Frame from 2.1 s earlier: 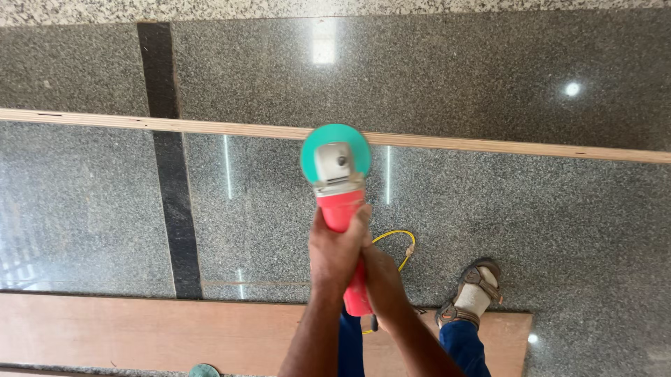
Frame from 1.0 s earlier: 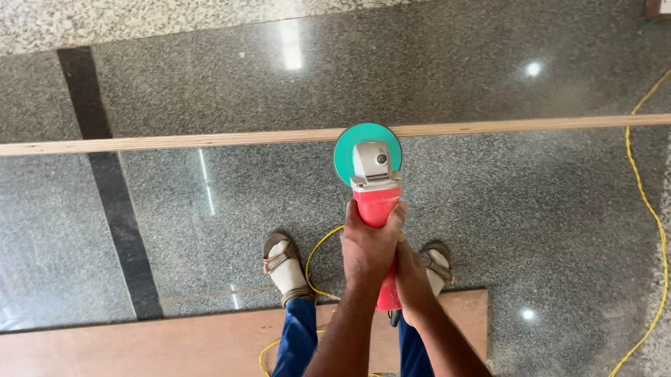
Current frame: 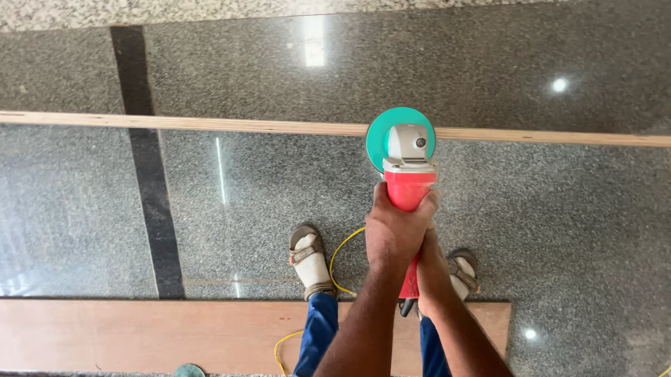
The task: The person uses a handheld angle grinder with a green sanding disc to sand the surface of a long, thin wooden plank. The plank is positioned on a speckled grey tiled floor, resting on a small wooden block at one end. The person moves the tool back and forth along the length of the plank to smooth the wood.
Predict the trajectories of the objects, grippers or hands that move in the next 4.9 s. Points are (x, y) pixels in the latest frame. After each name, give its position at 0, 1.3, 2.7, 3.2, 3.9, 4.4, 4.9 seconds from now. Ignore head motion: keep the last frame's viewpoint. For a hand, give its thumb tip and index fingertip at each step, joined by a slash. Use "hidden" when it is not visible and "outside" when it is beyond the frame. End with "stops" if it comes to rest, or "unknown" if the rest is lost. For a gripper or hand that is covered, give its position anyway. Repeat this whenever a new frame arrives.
red angle grinder with green sanding disc: (409, 191) (405, 187) (382, 192) (339, 197) (364, 198) (345, 197) (419, 193)
left hand: (434, 194)/(397, 188) (428, 192)/(392, 185) (403, 197)/(373, 188) (359, 195)/(341, 185) (388, 196)/(369, 186) (373, 194)/(352, 189) (445, 199)/(413, 190)
right hand: (433, 223)/(403, 218) (424, 222)/(395, 218) (403, 229)/(382, 224) (364, 222)/(342, 242) (386, 233)/(364, 232) (374, 227)/(352, 250) (438, 231)/(408, 236)

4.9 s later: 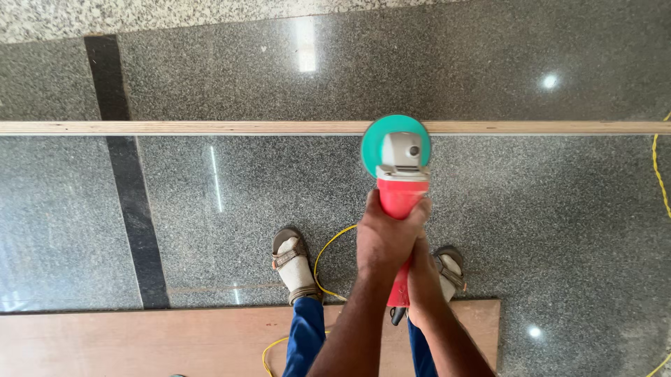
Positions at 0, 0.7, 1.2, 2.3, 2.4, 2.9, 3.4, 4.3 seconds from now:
red angle grinder with green sanding disc: (402, 198) (449, 202) (415, 182) (382, 205) (400, 204) (314, 192) (380, 206) (393, 202)
left hand: (425, 204)/(394, 195) (480, 204)/(439, 190) (446, 186)/(408, 178) (407, 206)/(379, 199) (426, 208)/(396, 197) (338, 190)/(321, 186) (402, 212)/(375, 204) (421, 204)/(393, 198)
right hand: (423, 235)/(394, 241) (468, 234)/(436, 243) (437, 214)/(402, 219) (403, 238)/(376, 242) (421, 240)/(392, 241) (342, 219)/(326, 250) (400, 240)/(372, 242) (414, 236)/(385, 242)

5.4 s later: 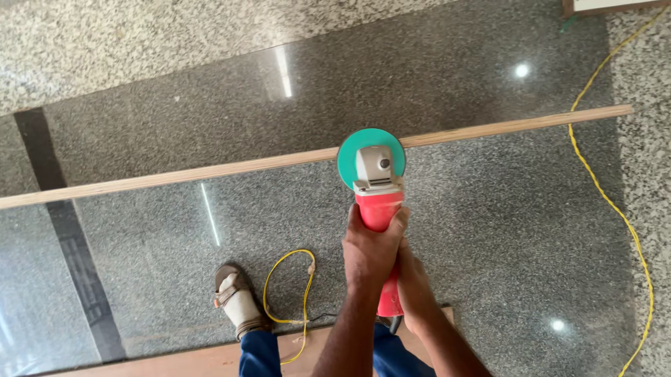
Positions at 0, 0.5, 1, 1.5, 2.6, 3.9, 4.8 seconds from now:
red angle grinder with green sanding disc: (380, 212) (435, 204) (397, 200) (371, 202) (519, 188) (521, 197) (508, 209)
left hand: (406, 210)/(378, 203) (466, 207)/(422, 197) (420, 203)/(387, 198) (397, 198)/(370, 196) (568, 191)/(514, 186) (564, 200)/(518, 196) (556, 205)/(508, 201)
right hand: (406, 239)/(376, 250) (457, 237)/(427, 232) (422, 232)/(394, 229) (402, 227)/(374, 236) (537, 228)/(500, 222) (544, 230)/(502, 234) (533, 239)/(497, 251)

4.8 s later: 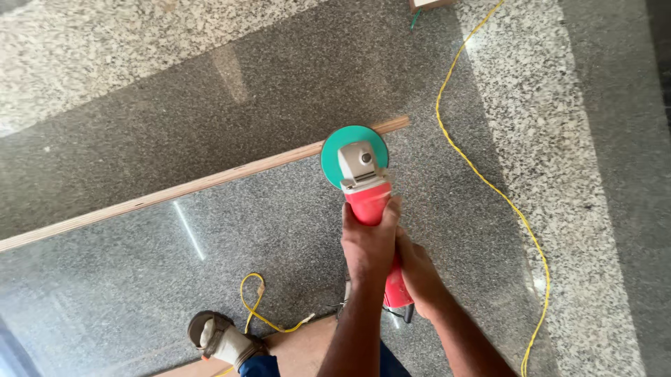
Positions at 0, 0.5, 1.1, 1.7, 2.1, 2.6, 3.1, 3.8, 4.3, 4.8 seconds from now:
red angle grinder with green sanding disc: (370, 205) (381, 185) (399, 189) (369, 178) (357, 196) (370, 199) (373, 204) (393, 200) (377, 198) (363, 209)
left hand: (398, 199)/(367, 198) (409, 182)/(378, 179) (427, 187)/(391, 183) (394, 176)/(365, 176) (380, 189)/(352, 183) (391, 194)/(363, 194) (394, 200)/(369, 198) (415, 202)/(384, 200) (402, 196)/(372, 197) (388, 200)/(360, 195)
right hand: (401, 231)/(375, 247) (410, 213)/(384, 220) (427, 217)/(396, 222) (398, 204)/(373, 220) (390, 219)/(369, 222) (401, 223)/(376, 240) (402, 230)/(377, 241) (419, 232)/(393, 235) (406, 226)/(379, 236) (402, 236)/(378, 244)

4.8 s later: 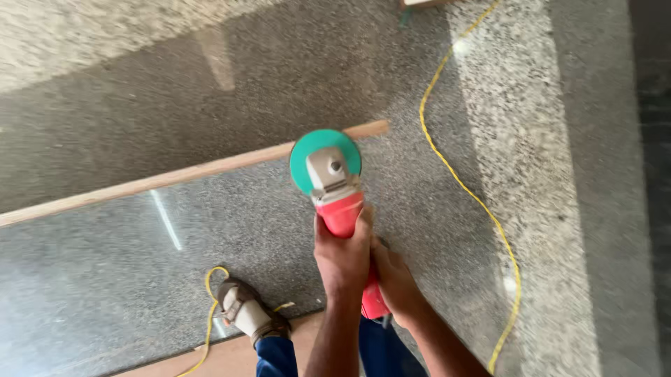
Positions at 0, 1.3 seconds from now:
red angle grinder with green sanding disc: (341, 215) (247, 224)
left hand: (366, 207)/(338, 200) (251, 221)/(238, 216)
right hand: (380, 244)/(355, 250) (291, 250)/(272, 263)

